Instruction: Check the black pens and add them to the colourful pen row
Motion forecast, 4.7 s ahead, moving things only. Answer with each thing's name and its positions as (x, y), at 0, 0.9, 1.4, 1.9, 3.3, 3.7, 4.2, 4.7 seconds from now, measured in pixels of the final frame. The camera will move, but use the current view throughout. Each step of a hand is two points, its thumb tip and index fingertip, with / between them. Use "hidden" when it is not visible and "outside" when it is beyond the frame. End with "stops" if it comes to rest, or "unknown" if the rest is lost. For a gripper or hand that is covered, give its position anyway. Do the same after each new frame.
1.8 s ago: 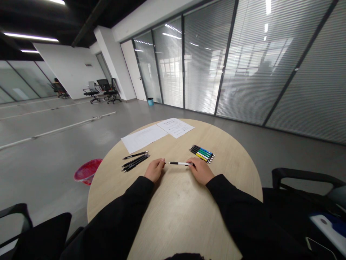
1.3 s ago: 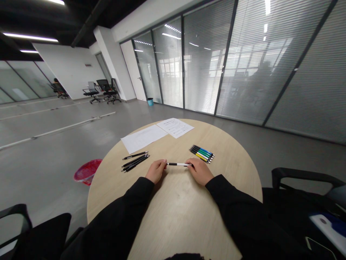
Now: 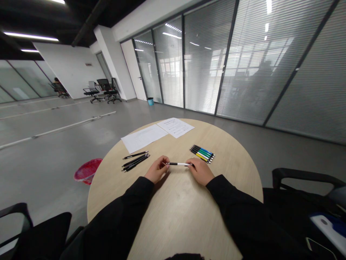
left hand: (171, 166)/(169, 164) (171, 164)/(167, 166) (169, 161)/(167, 170) (169, 161)/(168, 167) (170, 162)/(168, 169) (171, 163)/(167, 171) (169, 162)/(165, 166) (169, 158)/(168, 161)
right hand: (189, 166)/(186, 166) (189, 166)/(186, 166) (189, 166)/(185, 166) (189, 166)/(186, 166) (189, 166)/(186, 166) (189, 166)/(186, 166) (187, 169)/(184, 168) (179, 177)/(174, 174)

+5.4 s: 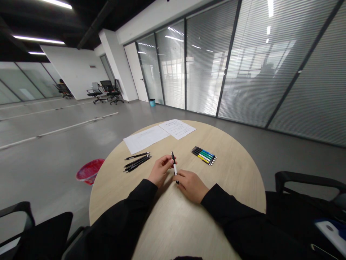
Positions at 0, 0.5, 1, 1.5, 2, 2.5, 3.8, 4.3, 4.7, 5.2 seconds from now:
white pen with black grip: (175, 167) (175, 168) (175, 168) (175, 168) (175, 168) (175, 169) (175, 169) (172, 165) (178, 165) (188, 163)
left hand: (175, 161)/(175, 160) (175, 162)/(176, 161) (175, 162)/(176, 161) (176, 162)/(176, 162) (175, 162)/(175, 162) (176, 163)/(176, 164) (176, 163)/(175, 164) (171, 161)/(169, 164) stops
right hand: (178, 184)/(174, 183) (178, 184)/(175, 184) (178, 185)/(175, 184) (178, 186)/(175, 185) (179, 187)/(174, 184) (178, 187)/(174, 185) (178, 186)/(175, 185) (182, 176)/(177, 174) (190, 170)/(190, 169) (199, 168)/(200, 169)

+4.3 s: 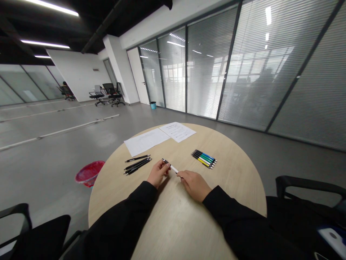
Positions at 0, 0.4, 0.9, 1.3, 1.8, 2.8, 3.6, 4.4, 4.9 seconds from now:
white pen with black grip: (172, 168) (178, 168) (189, 166) (197, 162) (200, 162) stops
left hand: (171, 164)/(169, 167) (170, 163)/(168, 166) (170, 164)/(167, 167) (170, 165)/(168, 167) (171, 165)/(168, 168) (172, 165)/(169, 168) (172, 166)/(169, 168) (157, 162)/(157, 160) (146, 159)/(144, 156)
right hand: (182, 180)/(177, 177) (190, 174)/(190, 173) (199, 171)/(200, 172) (206, 168)/(207, 170) (209, 169)/(210, 170) (208, 168)/(210, 169) (208, 167)/(211, 168) (190, 177)/(193, 179) (190, 177)/(192, 179)

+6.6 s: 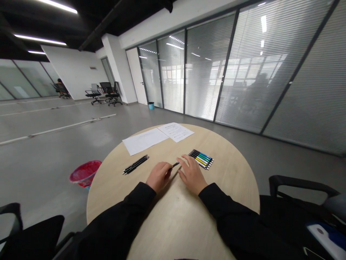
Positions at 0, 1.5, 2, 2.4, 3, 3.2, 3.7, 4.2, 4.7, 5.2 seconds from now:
left hand: (170, 170)/(173, 170) (169, 171)/(167, 171) (167, 170)/(164, 171) (167, 170)/(164, 170) stops
right hand: (180, 170)/(177, 160) (182, 170)/(181, 170) (184, 169)/(182, 169) (185, 168)/(183, 168) (188, 167)/(184, 166) (188, 167)/(184, 165) (190, 165)/(187, 164) stops

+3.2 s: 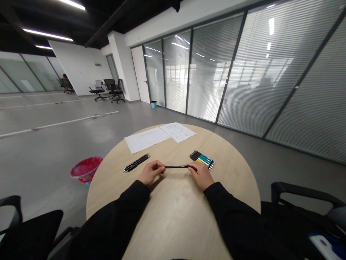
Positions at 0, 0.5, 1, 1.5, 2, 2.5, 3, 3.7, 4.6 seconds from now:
right hand: (189, 168)/(185, 166) (191, 166)/(188, 165) (191, 166)/(189, 165) (191, 166)/(189, 166) (191, 166)/(190, 166) (191, 166)/(190, 167) (192, 166)/(190, 167) (192, 165)/(191, 169) (192, 165)/(192, 170)

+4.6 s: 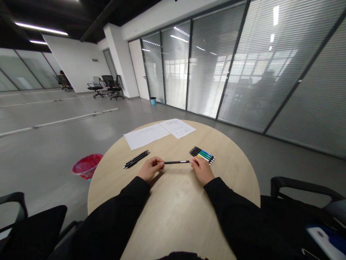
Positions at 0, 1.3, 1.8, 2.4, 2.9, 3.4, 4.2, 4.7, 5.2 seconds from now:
right hand: (192, 161)/(192, 166) (192, 161)/(189, 164) (192, 162)/(189, 162) (192, 162)/(189, 162) (191, 162)/(190, 162) (192, 161)/(190, 164) (192, 161)/(191, 166) (191, 161)/(191, 166) (186, 166)/(185, 166)

